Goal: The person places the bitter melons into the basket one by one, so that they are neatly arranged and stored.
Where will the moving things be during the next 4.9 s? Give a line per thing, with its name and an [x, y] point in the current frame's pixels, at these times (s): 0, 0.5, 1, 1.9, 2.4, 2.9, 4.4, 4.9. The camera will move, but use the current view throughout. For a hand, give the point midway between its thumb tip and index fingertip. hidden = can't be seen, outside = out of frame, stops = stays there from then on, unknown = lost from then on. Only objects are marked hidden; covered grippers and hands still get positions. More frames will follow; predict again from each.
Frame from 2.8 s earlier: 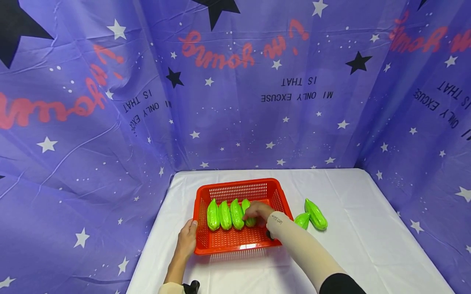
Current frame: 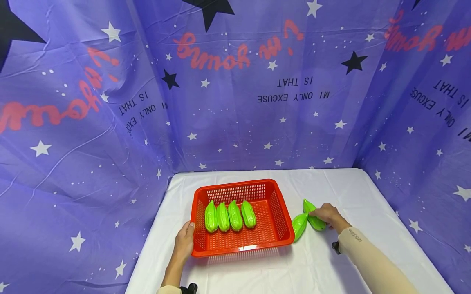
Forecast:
green bitter melon: [314, 216] [315, 215] [315, 215] [297, 194] [273, 191] [261, 201] [259, 212] [258, 211]
right hand: [316, 216] [315, 216] [317, 215] [296, 197] [272, 194] [260, 203] [256, 212] [255, 211]

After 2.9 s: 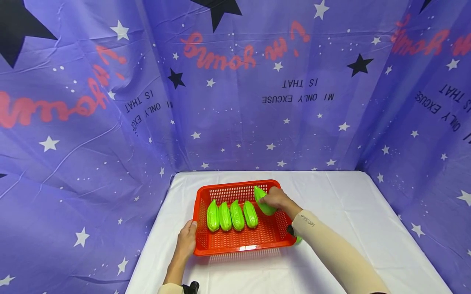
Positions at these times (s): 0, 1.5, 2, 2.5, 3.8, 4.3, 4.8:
green bitter melon: [264, 201] [261, 212] stops
green bitter melon: [299, 239] [299, 239] [299, 239] [299, 239] [299, 239] [299, 239] [301, 228]
right hand: [262, 204] [258, 212] [257, 211] [259, 206] [310, 213] [312, 223] [307, 224]

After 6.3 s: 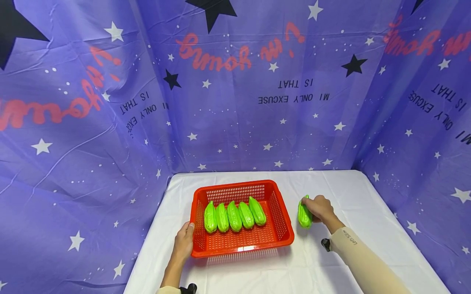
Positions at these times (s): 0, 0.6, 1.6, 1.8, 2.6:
green bitter melon: [305, 212] [286, 198] [267, 207] [268, 210] hidden
right hand: [307, 207] [285, 192] [262, 202] [262, 203] unknown

